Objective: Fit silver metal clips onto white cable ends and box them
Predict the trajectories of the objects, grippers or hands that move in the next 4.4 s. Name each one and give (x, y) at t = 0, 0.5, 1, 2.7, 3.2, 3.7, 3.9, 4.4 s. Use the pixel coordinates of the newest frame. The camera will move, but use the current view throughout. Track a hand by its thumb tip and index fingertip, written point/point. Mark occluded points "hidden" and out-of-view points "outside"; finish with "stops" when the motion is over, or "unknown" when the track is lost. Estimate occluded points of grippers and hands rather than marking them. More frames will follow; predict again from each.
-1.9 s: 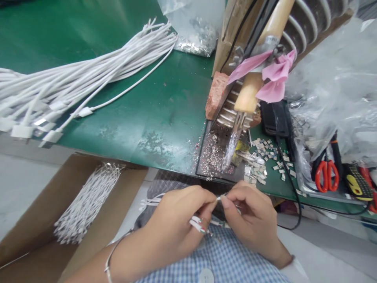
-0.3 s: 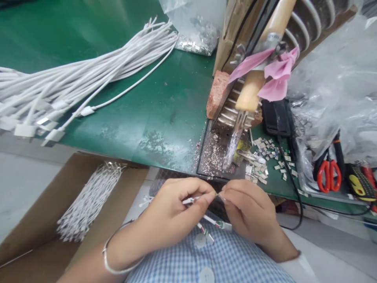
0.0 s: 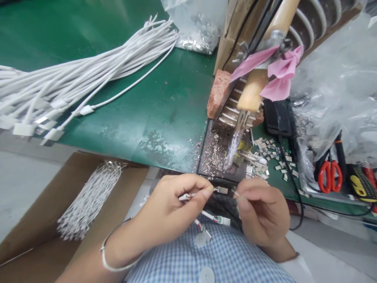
small bunch of white cables: (199, 215) (200, 206) (200, 206) hidden hidden (193, 241) (204, 262) outside
small silver metal connector: (222, 190) (225, 179) (226, 177) hidden hidden hidden hidden (215, 256)
left hand: (208, 191)/(211, 202) (209, 187)/(216, 192) (211, 187)/(217, 191) unknown
right hand: (237, 203)/(238, 196) (232, 190)/(230, 197) (231, 189)/(229, 194) unknown

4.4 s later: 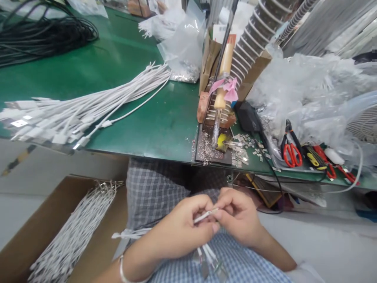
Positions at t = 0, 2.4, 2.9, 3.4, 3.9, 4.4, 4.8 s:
red-handled scissors: (291, 152) (291, 152) (307, 148) (227, 196) (220, 195) stops
small bunch of white cables: (201, 240) hidden hidden (191, 196) (193, 202) stops
right hand: (213, 215)/(216, 216) (305, 146)/(307, 147) (301, 149)/(304, 146) (218, 197)/(225, 196) (213, 194)/(219, 199) stops

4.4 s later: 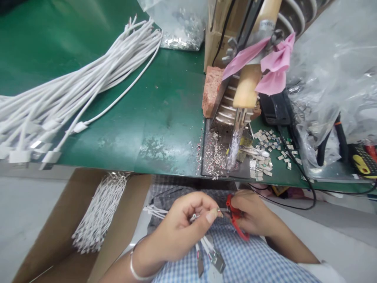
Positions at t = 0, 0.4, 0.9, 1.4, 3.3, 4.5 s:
red-handled scissors: (234, 215) (234, 214) (233, 214) (226, 218) (347, 155) (347, 155)
small bunch of white cables: (202, 241) (202, 242) (202, 241) (199, 236) (201, 220) (208, 214)
left hand: (214, 212)/(214, 220) (214, 212)/(215, 219) (215, 211)/(215, 219) (213, 211)/(216, 218) (208, 200)/(211, 204) (218, 191)/(213, 197)
right hand: (225, 213)/(232, 217) (226, 213)/(234, 218) (226, 212)/(234, 218) (215, 216)/(228, 222) (298, 165)/(298, 168) (237, 198)/(236, 204)

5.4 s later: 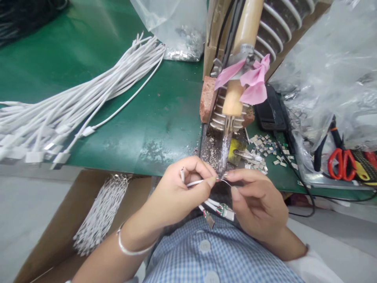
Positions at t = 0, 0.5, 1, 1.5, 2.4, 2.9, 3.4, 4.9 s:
right hand: (233, 193)/(237, 198) (235, 193)/(236, 197) (233, 194)/(234, 198) (232, 192)/(231, 195) (230, 193)/(230, 196) (232, 195)/(231, 198) (230, 192)/(229, 194) (229, 194)/(227, 196)

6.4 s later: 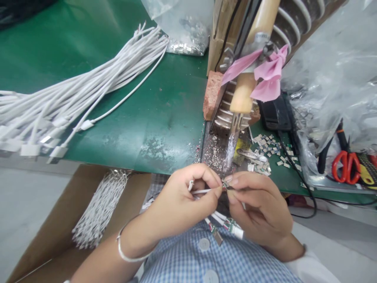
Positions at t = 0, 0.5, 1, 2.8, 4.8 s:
small bunch of white cables: (212, 215) (209, 227) (219, 248) (27, 224) hidden
single white cable: hidden hidden (213, 222) (175, 236) (180, 231)
left hand: (221, 192)/(216, 197) (222, 199)/(200, 215) (220, 233)/(214, 231) (46, 202)/(35, 194) (214, 246)/(219, 245)
right hand: (236, 196)/(232, 202) (244, 223)/(243, 233) (226, 222)/(220, 225) (210, 233)/(213, 240) (219, 232)/(229, 242)

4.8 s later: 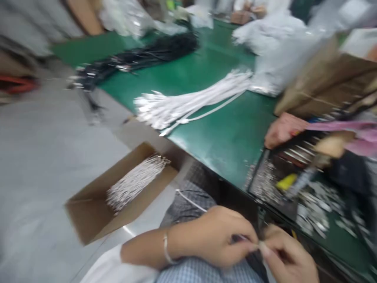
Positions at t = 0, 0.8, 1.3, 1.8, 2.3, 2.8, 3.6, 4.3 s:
red-handled scissors: outside outside outside (357, 250) (268, 241) (268, 240) (256, 234) (257, 232)
single white cable: (221, 222) (236, 210) (236, 210) (236, 209) (236, 212) (234, 213) (230, 205) (233, 209)
left hand: (255, 252)/(257, 255) (247, 217)/(243, 215) unknown
right hand: (261, 244)/(265, 261) (331, 244)/(305, 234) outside unknown

